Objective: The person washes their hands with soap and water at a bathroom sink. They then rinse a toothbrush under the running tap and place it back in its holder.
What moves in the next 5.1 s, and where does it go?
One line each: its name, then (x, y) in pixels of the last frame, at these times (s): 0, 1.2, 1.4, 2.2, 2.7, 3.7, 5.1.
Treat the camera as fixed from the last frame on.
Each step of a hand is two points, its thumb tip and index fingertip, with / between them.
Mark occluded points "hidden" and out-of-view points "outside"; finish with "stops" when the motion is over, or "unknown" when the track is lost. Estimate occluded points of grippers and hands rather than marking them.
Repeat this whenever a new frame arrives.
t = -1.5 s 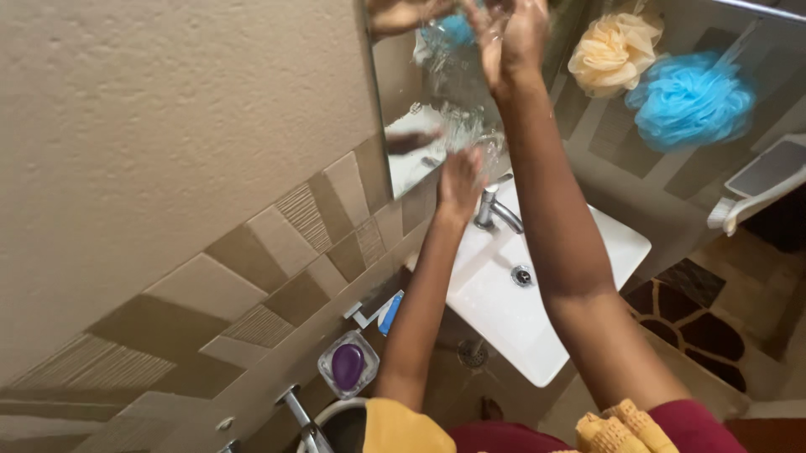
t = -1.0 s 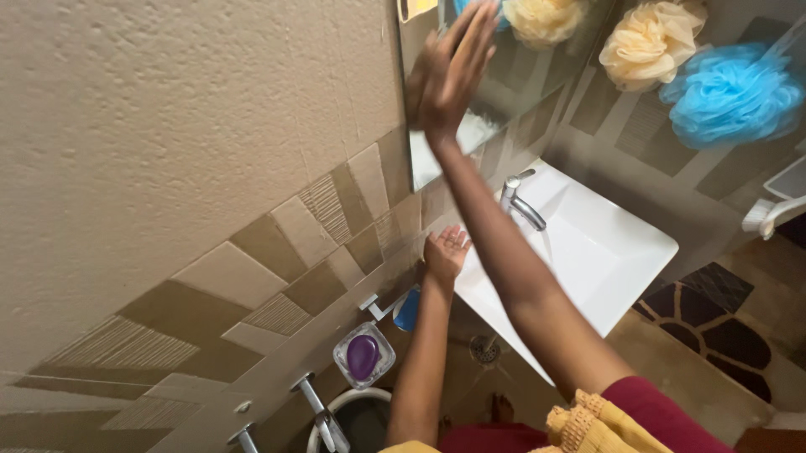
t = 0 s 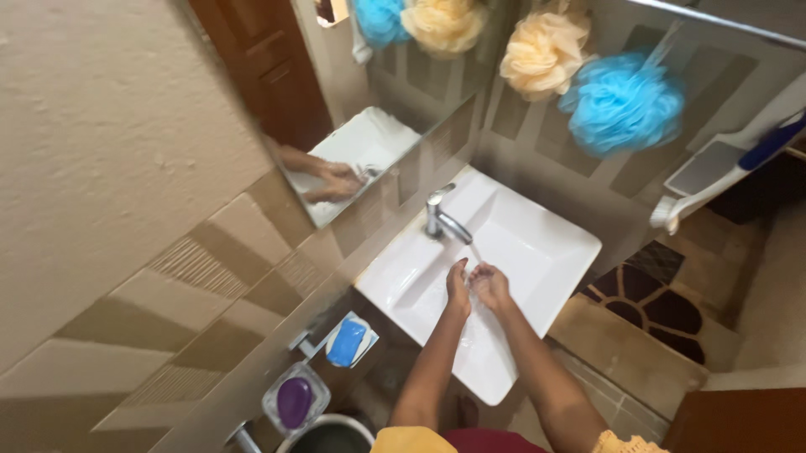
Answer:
left hand: (463, 259)/(469, 255) (463, 261)/(472, 254) (453, 278)/(463, 271) (423, 271)/(429, 264) (473, 261)/(482, 260) (462, 263)/(469, 261) (462, 250)/(474, 249)
right hand: (484, 258)/(478, 261) (483, 263)/(471, 254) (473, 276)/(462, 270) (485, 247)/(483, 247) (487, 264)/(478, 259) (478, 265)/(470, 260) (482, 258)/(474, 252)

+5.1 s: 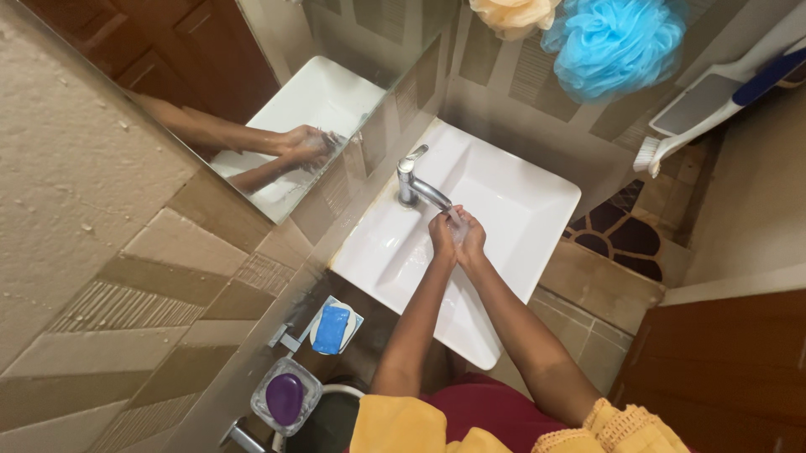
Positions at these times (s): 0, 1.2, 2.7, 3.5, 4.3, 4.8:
left hand: (447, 211)/(459, 207) (381, 254)/(391, 247) (456, 211)/(466, 205) (430, 208)/(437, 201) (444, 206)/(454, 200) (449, 206)/(459, 203)
right hand: (467, 216)/(459, 210) (402, 250)/(396, 249) (470, 213)/(462, 207) (470, 190)/(460, 183) (484, 200)/(477, 198) (465, 208)/(457, 203)

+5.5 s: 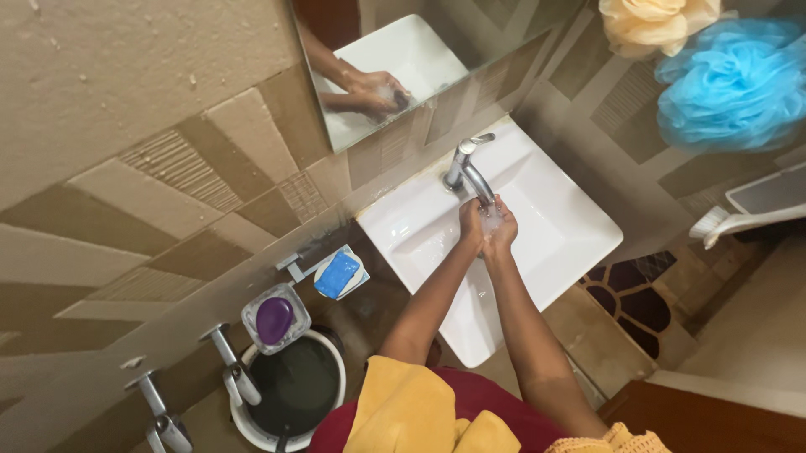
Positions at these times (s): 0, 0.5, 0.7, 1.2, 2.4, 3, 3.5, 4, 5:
blue soap bar on white dish: (338, 274) (338, 274) (338, 274) (338, 274) (336, 256) (285, 322) (296, 332) (308, 329) (318, 328)
left hand: (479, 200)/(492, 199) (453, 212)/(463, 208) (405, 220)/(416, 213) (351, 237)/(319, 214) (357, 264)/(334, 224) (315, 321)/(276, 287) (327, 329)/(285, 294) (338, 328)/(298, 294) (345, 330)/(307, 297)
right hand: (503, 206)/(496, 196) (473, 211)/(464, 207) (428, 213)/(418, 212) (380, 203)/(377, 198) (487, 208)/(485, 203) (461, 192)/(459, 191) (446, 185)/(445, 183) (478, 177)/(475, 176) (479, 171)/(475, 175)

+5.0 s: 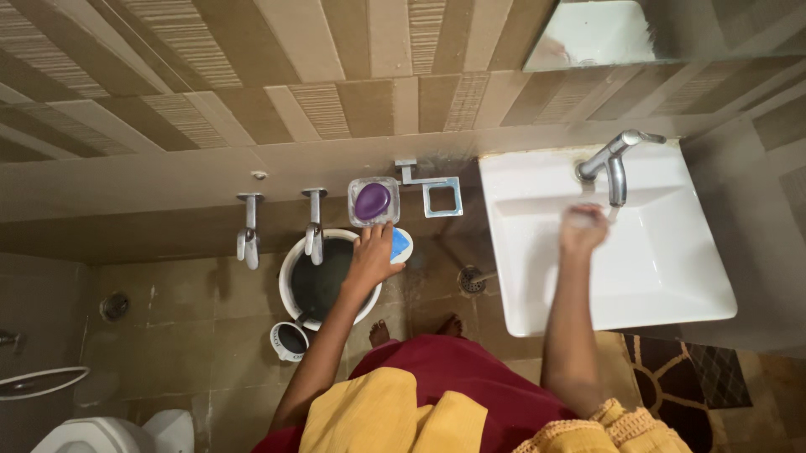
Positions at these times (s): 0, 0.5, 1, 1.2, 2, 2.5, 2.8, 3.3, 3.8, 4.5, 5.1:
blue soap bar on white dish: (392, 245) (393, 250) (445, 202) (449, 196) (435, 201) stops
left hand: (402, 267)/(388, 220) (402, 272)/(391, 224) (443, 223)/(447, 179) (442, 222)/(450, 179) (492, 211)/(498, 197) (594, 232)/(605, 236) (587, 238)/(599, 244) (582, 238)/(592, 241) (581, 226)/(591, 229) (437, 189)/(450, 185) (342, 180)/(349, 176)
right hand: (600, 201)/(595, 202) (547, 176)/(545, 176) (604, 223)/(603, 217) (604, 231)/(601, 226) (553, 200)/(543, 194) (598, 248)/(592, 237) (604, 249)/(600, 238) (600, 248)/(592, 238) (602, 241)/(595, 228) (462, 187)/(453, 183) (394, 211)/(379, 194)

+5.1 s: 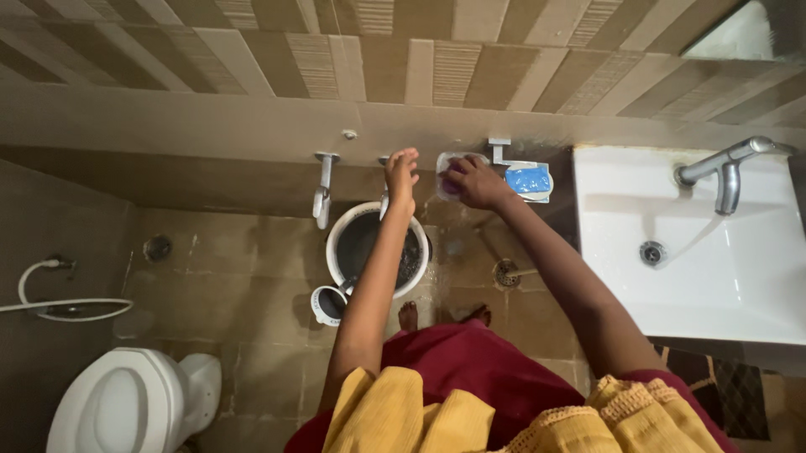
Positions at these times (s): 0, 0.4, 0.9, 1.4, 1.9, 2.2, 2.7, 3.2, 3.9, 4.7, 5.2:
purple oval soap bar: (453, 179) (454, 179) (453, 166) (412, 168) (404, 176) (400, 179) (406, 181) (427, 179) (462, 174) (456, 194) (456, 194)
left hand: (408, 155)/(413, 152) (411, 173)/(418, 168) (421, 152)/(452, 155) (373, 159)/(401, 158) (364, 167)/(391, 164) (362, 170)/(389, 167) (370, 169)/(398, 168) (398, 161)/(426, 158) (423, 164)/(424, 156) (573, 230)/(572, 247) (630, 270)/(638, 277)
right hand: (456, 193)/(444, 173) (462, 193)/(449, 173) (467, 163)/(471, 136) (682, 243)/(683, 238) (690, 245)/(696, 243) (691, 233)/(693, 233) (487, 155)/(493, 160) (444, 190)/(437, 154) (459, 181)/(458, 158) (647, 254)/(637, 247) (643, 280)/(635, 274)

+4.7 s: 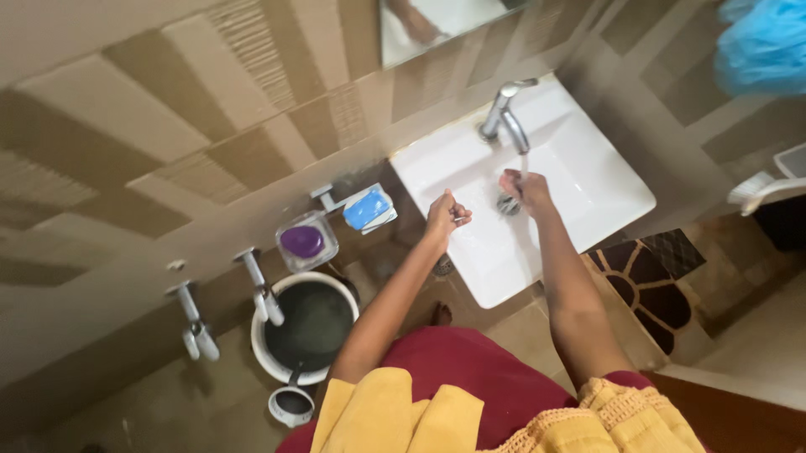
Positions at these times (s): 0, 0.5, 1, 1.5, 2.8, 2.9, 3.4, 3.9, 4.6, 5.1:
left hand: (446, 191)/(454, 206) (509, 193)/(518, 195) (508, 182)/(510, 193) (487, 194)/(510, 193) (505, 180)/(517, 177) (501, 178)/(513, 174) (496, 177)/(507, 173) (460, 178)/(470, 171) (432, 214)/(442, 206) (503, 280)/(496, 265)
right hand: (513, 173)/(504, 171) (523, 195)/(515, 193) (526, 202)/(515, 197) (493, 189)/(501, 185) (518, 181)/(509, 180) (518, 182)/(511, 176) (514, 182)/(507, 170) (480, 174)/(474, 172) (448, 211)/(440, 207) (509, 270)/(496, 272)

